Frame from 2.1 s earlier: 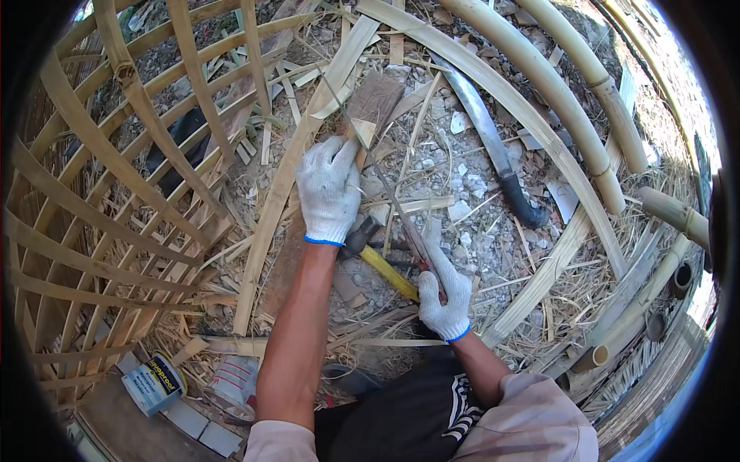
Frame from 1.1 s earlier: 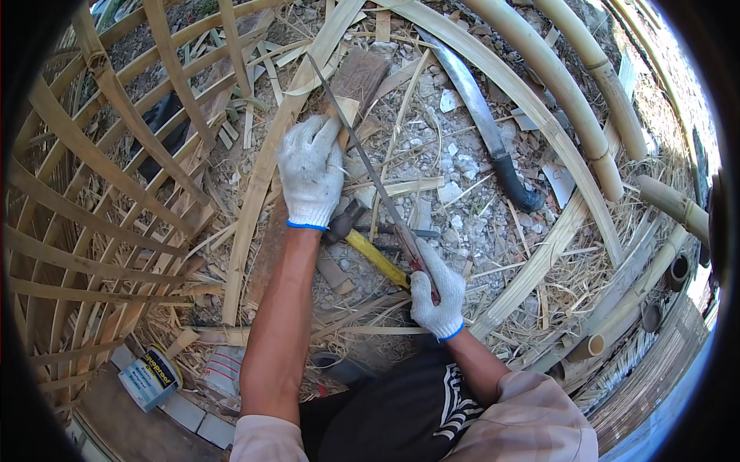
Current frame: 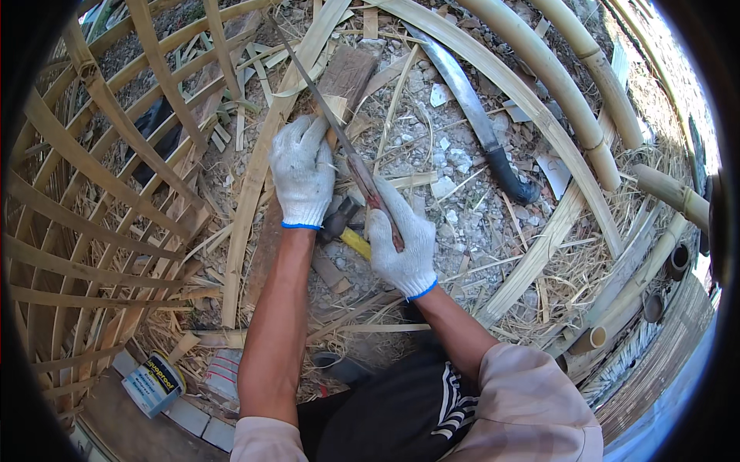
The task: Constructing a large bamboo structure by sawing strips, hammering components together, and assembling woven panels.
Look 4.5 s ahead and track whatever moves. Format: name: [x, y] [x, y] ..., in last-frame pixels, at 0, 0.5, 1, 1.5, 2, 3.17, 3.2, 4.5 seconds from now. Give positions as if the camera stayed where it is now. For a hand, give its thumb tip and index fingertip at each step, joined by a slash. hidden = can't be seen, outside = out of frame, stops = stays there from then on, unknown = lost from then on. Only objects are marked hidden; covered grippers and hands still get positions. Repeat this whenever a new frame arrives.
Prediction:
hand saw with wooden handle: [342, 136] [376, 184] [346, 143] [373, 182] [347, 150] [360, 154] [346, 138] [346, 139]
right hand: [377, 220]/[379, 183] [417, 263]/[420, 230] [390, 229]/[393, 194] [412, 267]/[418, 234] [388, 231]/[392, 197] [397, 235]/[395, 200] [389, 218]/[386, 185] [386, 221]/[391, 184]

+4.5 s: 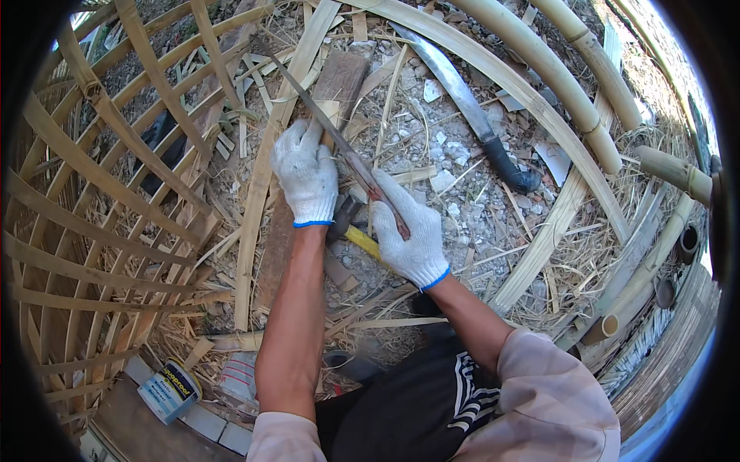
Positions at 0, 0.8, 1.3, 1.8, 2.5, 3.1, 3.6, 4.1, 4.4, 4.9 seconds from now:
hand saw with wooden handle: [339, 139] [372, 181] [338, 139] [376, 183] [359, 168] [381, 190] [328, 142] [370, 192] [376, 203] [333, 151]
flat tan bamboo strip: [327, 118] [324, 120] [323, 119] [326, 119] [316, 116] [327, 145] [321, 145] [325, 147] [326, 145] [311, 139]
left hand: [317, 149]/[316, 122] [311, 145]/[312, 116] [315, 149]/[316, 121] [312, 147]/[316, 118] [313, 146]/[310, 120] [335, 170]/[307, 138] [325, 182]/[304, 141] [328, 177]/[307, 138] [325, 177]/[304, 138] [319, 174]/[295, 137]
right hand: [383, 217]/[387, 180] [416, 262]/[419, 229] [380, 218]/[385, 184] [423, 263]/[425, 231] [405, 239]/[406, 206] [432, 268]/[434, 234] [380, 205]/[384, 171] [411, 243]/[413, 206] [419, 255]/[420, 221] [390, 215]/[391, 182]

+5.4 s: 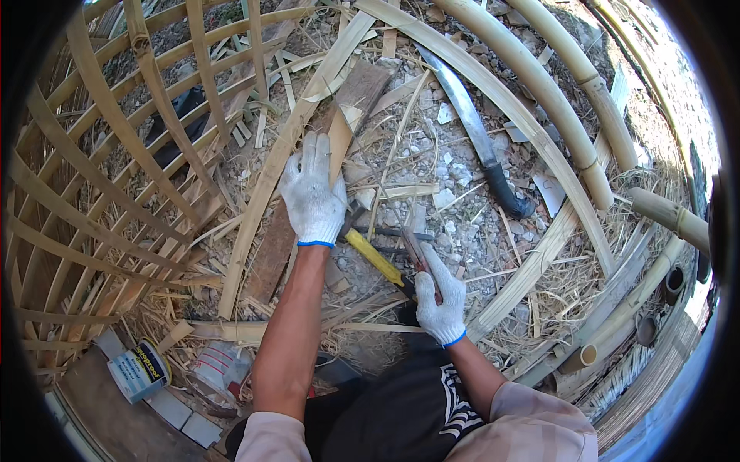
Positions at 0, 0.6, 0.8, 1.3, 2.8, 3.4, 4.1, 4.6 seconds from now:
hand saw with wooden handle: [390, 196] [376, 182] [389, 170] [425, 169] [425, 194] stops
flat tan bamboo strip: [339, 141] [335, 144] [339, 140] [308, 147] [214, 329] [229, 275] [236, 269] [229, 287]
long pale split bamboo strip: [523, 118] [523, 118] [523, 118] [523, 118] [523, 118] [523, 118] [523, 118] [539, 125]
left hand: [331, 172]/[320, 133] [335, 179]/[320, 136] [337, 174]/[321, 132] [314, 183]/[291, 140] [151, 375]/[151, 387] [262, 270]/[236, 244] [265, 255]/[250, 236] [270, 260]/[250, 233]
right hand: [417, 264]/[421, 233] [410, 251]/[415, 219] [438, 246]/[444, 214] [443, 259]/[463, 222] [254, 284]/[270, 261] [380, 194]/[379, 165] [445, 210]/[456, 183] [550, 146]/[555, 133]

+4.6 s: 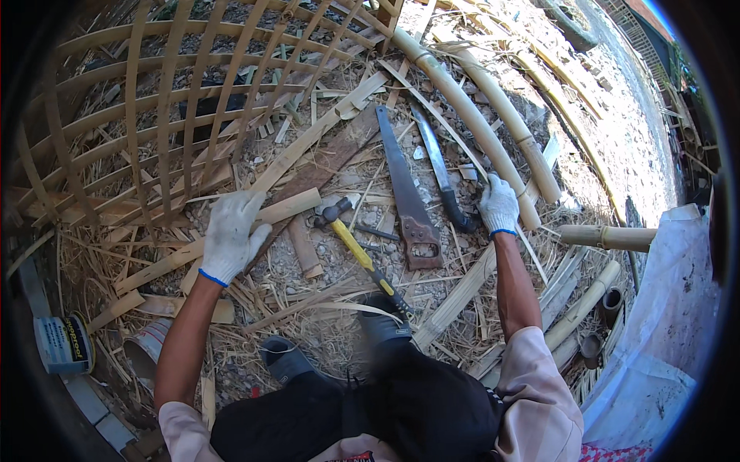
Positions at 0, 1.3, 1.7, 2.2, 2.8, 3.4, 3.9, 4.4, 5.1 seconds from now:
hand saw with wooden handle: [407, 196] [407, 196] [407, 196] [407, 196] [407, 196] [407, 196] [407, 192] [375, 211] [376, 225]
flat tan bamboo strip: [220, 240] [226, 215] [230, 211] stops
long pale split bamboo strip: [480, 169] [373, 221] [374, 221] [375, 221] [376, 220] [490, 195] [494, 205] stops
left hand: [264, 227]/[261, 194] [322, 175]/[324, 159] [323, 174]/[326, 161] [321, 173]/[325, 162] [321, 174]/[324, 162] [312, 179]/[321, 162] stops
right hand: [487, 186]/[491, 177] [410, 323]/[422, 311] [410, 324]/[420, 313] [411, 322]/[422, 313] [411, 321]/[422, 313] [481, 284]/[500, 272] [408, 261]/[415, 251] [387, 276]/[392, 277] [395, 298]/[401, 302]

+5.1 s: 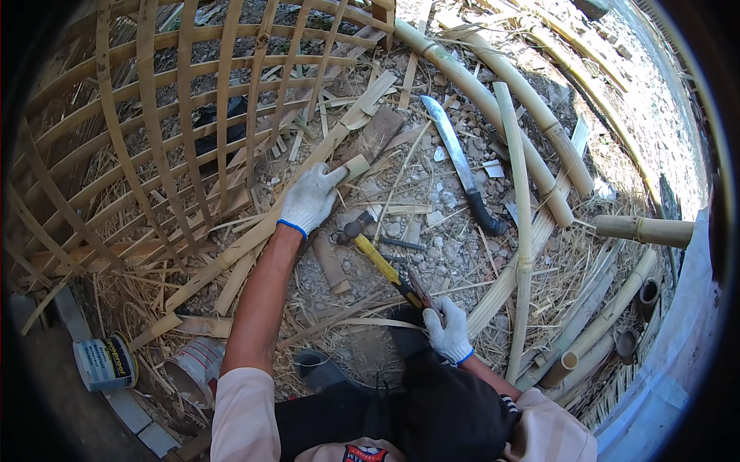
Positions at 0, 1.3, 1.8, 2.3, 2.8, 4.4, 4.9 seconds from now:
hand saw with wooden handle: [397, 245] [392, 235] [384, 236] [414, 214] [418, 222] [272, 290] [279, 292]
flat tan bamboo strip: [257, 234] [256, 233] [252, 237] [251, 238] [266, 243] [207, 322] [212, 319]
left hand: [332, 191]/[343, 172] [328, 190]/[339, 172] [327, 189]/[337, 173] [329, 191]/[323, 163] [345, 212]/[346, 191] [257, 292]/[247, 288] [265, 287]/[252, 284]
right hand: [425, 310]/[432, 312] [418, 295]/[423, 298] [424, 290]/[427, 295] [462, 282]/[458, 294] [465, 282]/[463, 285] [332, 308]/[338, 305] [333, 306]/[336, 304]

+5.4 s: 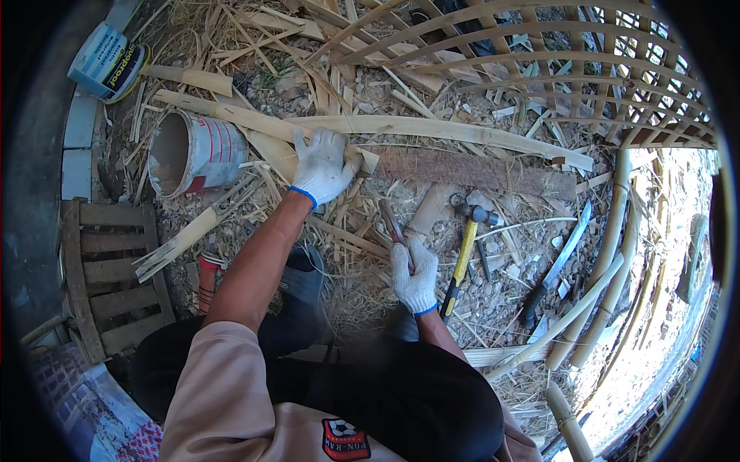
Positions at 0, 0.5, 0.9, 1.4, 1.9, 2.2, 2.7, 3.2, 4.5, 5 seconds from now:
hand saw with wooden handle: [379, 194] [381, 204] [379, 199] [371, 190] [370, 185] [366, 180] [366, 174] [370, 182] [376, 209] [381, 213]
left hand: [352, 160]/[341, 144] [351, 159]/[340, 145] [353, 162]/[340, 147] [345, 164]/[334, 142] [345, 162]/[335, 142] [342, 161]/[331, 143] [344, 163]/[334, 146] [344, 163]/[332, 145] [336, 151]/[324, 135] [339, 154]/[327, 135]
right hand: [396, 247]/[398, 256] [400, 266]/[401, 271] [400, 267]/[400, 267] [388, 249]/[396, 264] [387, 243]/[392, 252] [382, 237]/[390, 248] [382, 233]/[385, 241] [382, 244]/[389, 254] [388, 281]/[399, 291] [396, 287]/[408, 298]

